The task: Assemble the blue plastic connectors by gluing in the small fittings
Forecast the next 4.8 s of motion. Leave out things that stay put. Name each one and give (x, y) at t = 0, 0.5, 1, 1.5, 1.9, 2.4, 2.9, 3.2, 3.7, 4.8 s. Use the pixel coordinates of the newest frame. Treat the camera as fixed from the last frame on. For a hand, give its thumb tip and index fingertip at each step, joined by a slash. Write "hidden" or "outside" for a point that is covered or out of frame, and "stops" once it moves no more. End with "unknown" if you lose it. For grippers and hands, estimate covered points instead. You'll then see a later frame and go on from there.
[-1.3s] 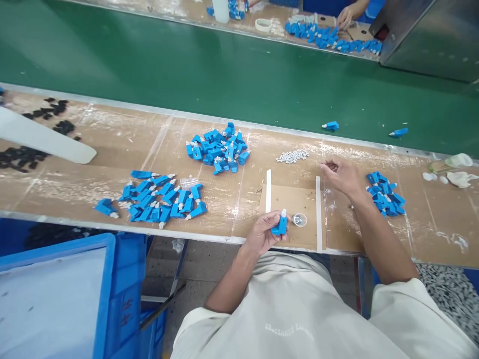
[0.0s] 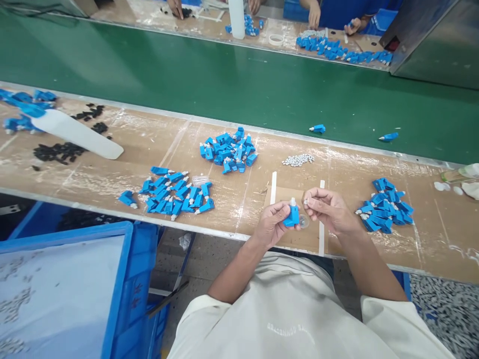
blue plastic connector with white tip: (293, 215) (296, 218) (293, 217) (299, 222) (280, 194) hidden hidden hidden hidden hidden
blue plastic connector with white tip: (318, 129) (318, 129) (318, 129) (318, 129) (318, 129) (318, 129) (283, 110) (339, 110) (358, 131) hidden
left hand: (290, 207)/(294, 210) (294, 210)/(296, 211) (294, 210)/(294, 209) (298, 214)/(297, 216) (280, 187)/(275, 189) (226, 154)/(231, 158) (255, 206)/(260, 205) (254, 206)/(256, 207) (256, 211)/(251, 210) (309, 229)/(305, 223)
right hand: (308, 201)/(307, 204) (304, 211)/(303, 213) (294, 213)/(298, 214) (305, 217)/(300, 207) (313, 203)/(306, 195) (306, 161)/(304, 161) (284, 122)/(282, 120) (331, 122)/(332, 122) (329, 135)/(333, 130) (394, 222)/(361, 207)

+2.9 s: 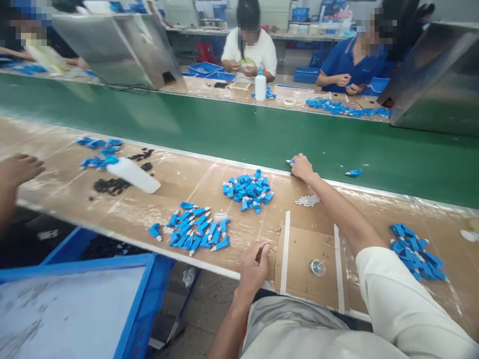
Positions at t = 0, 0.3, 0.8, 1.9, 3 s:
blue plastic connector with white tip: (292, 162) (339, 163) (349, 179) outside (295, 269)
left hand: (265, 248)/(269, 246) (265, 248)/(266, 248) (267, 253)/(261, 251) (321, 281)/(316, 273) (289, 252)/(290, 245)
right hand: (291, 166)/(290, 164) (334, 167)/(335, 166) (333, 179)/(337, 174) (406, 282)/(372, 259) (315, 262)/(312, 258)

